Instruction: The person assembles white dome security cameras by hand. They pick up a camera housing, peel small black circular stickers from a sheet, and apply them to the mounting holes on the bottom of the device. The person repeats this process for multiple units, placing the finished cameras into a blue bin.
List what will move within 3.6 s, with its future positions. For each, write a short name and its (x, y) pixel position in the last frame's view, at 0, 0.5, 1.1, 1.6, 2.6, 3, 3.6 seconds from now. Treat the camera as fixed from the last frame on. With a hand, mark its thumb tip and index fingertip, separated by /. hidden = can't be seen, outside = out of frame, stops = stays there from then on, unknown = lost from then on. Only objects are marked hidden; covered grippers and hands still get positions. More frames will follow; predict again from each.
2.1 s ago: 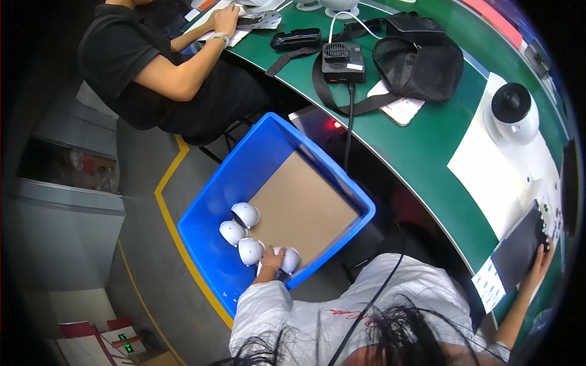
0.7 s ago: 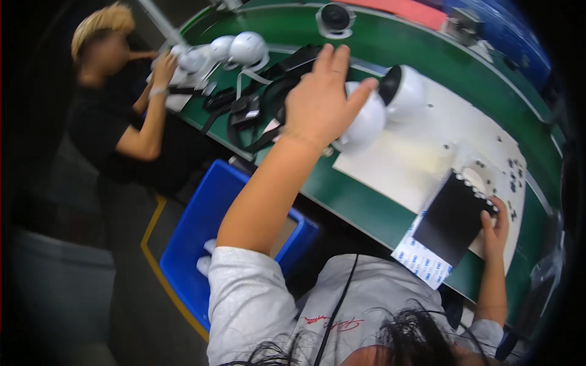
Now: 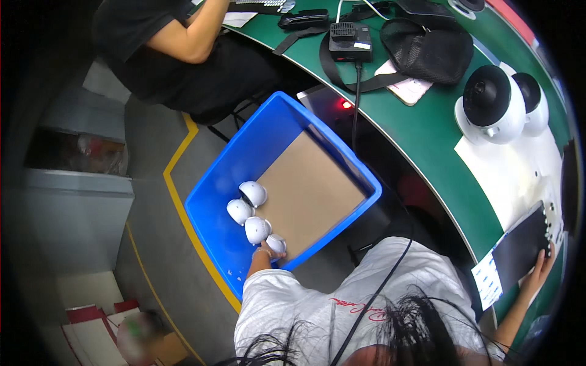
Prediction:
white dome camera: (275, 245) (283, 243) (504, 226) (549, 225) hidden hidden hidden
black sticker sheet: (522, 245) (514, 244) (506, 296) (515, 280) (537, 281) (533, 276) (535, 276)
left hand: (285, 252)/(265, 240) (285, 241)/(266, 230) (470, 264)/(486, 180) (531, 236)/(555, 195) (530, 271)/(549, 231) (532, 251)/(530, 241) (531, 260)/(527, 252)
right hand: (543, 252)/(549, 241) (536, 251)/(540, 244) (512, 310)/(513, 307) (528, 282)/(532, 276) (546, 287)/(552, 273) unknown

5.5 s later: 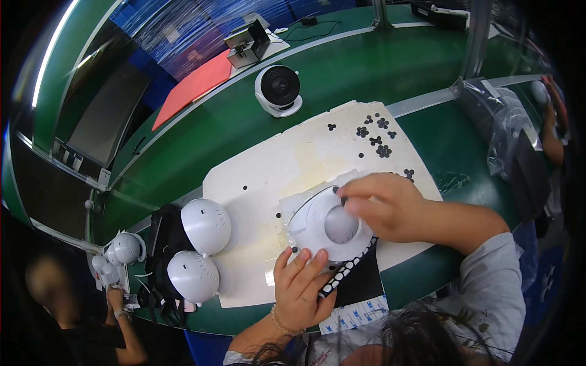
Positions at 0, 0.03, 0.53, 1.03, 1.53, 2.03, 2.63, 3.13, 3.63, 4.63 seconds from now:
white dome camera: (330, 225) (329, 226) (326, 227) (328, 225) (322, 221) (330, 214) (332, 210) (334, 207) (335, 208) (331, 211)
black sticker sheet: (355, 276) (355, 277) (356, 277) (356, 276) (352, 278) (353, 279) (352, 280) (348, 295) (354, 275) (353, 275)
small black round sticker: (344, 200) (344, 207) (317, 218) (318, 216) (308, 211) (313, 213) stops
left hand: (330, 284)/(329, 274) (330, 284)/(329, 274) (328, 281)/(329, 272) (329, 280)/(330, 270) (329, 278)/(329, 267) (329, 274)/(327, 266) stops
right hand: (358, 207)/(339, 186) (359, 209)/(340, 192) (331, 215)/(307, 179) (332, 214)/(313, 172) (339, 228)/(317, 214) (350, 251)/(348, 244) (360, 256)/(350, 241) (345, 283)/(342, 284) (376, 232)/(376, 226) (381, 236)/(372, 218)

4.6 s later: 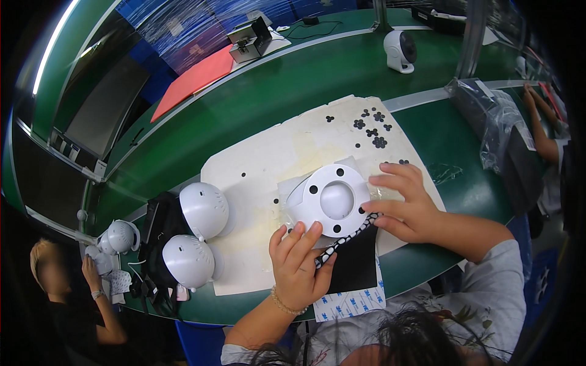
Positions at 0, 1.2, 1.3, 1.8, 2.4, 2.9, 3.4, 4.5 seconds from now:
white dome camera: (203, 210) (203, 210) (203, 210) (225, 192) (330, 197) stops
white dome camera: (328, 200) (390, 60) stops
black sticker sheet: (352, 258) (362, 263) (368, 264) (370, 267) (354, 268) (335, 264) (334, 256) (329, 253)
left hand: (328, 255)/(321, 250) (348, 279)/(361, 261) (349, 281)/(368, 265) (345, 278)/(367, 265) (336, 273)/(343, 257) (315, 257)/(310, 256) (314, 258)/(305, 258) (307, 251)/(304, 251)
right hand: (378, 218)/(370, 199) (286, 189)/(283, 183) (269, 233)/(257, 223) (238, 194)/(234, 182) (358, 182)/(350, 154) (363, 252)/(355, 220) (368, 235)/(364, 220) (367, 228)/(352, 210)

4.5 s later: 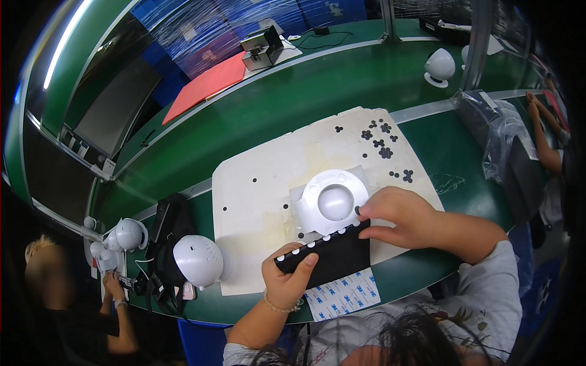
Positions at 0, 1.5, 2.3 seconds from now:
black sticker sheet: (333, 256) (332, 258) (353, 262)
left hand: (312, 254)/(310, 254) (317, 257)/(313, 255) (331, 276)/(334, 263)
right hand: (369, 234)/(356, 216) (366, 262)/(358, 277) (358, 181)/(345, 135)

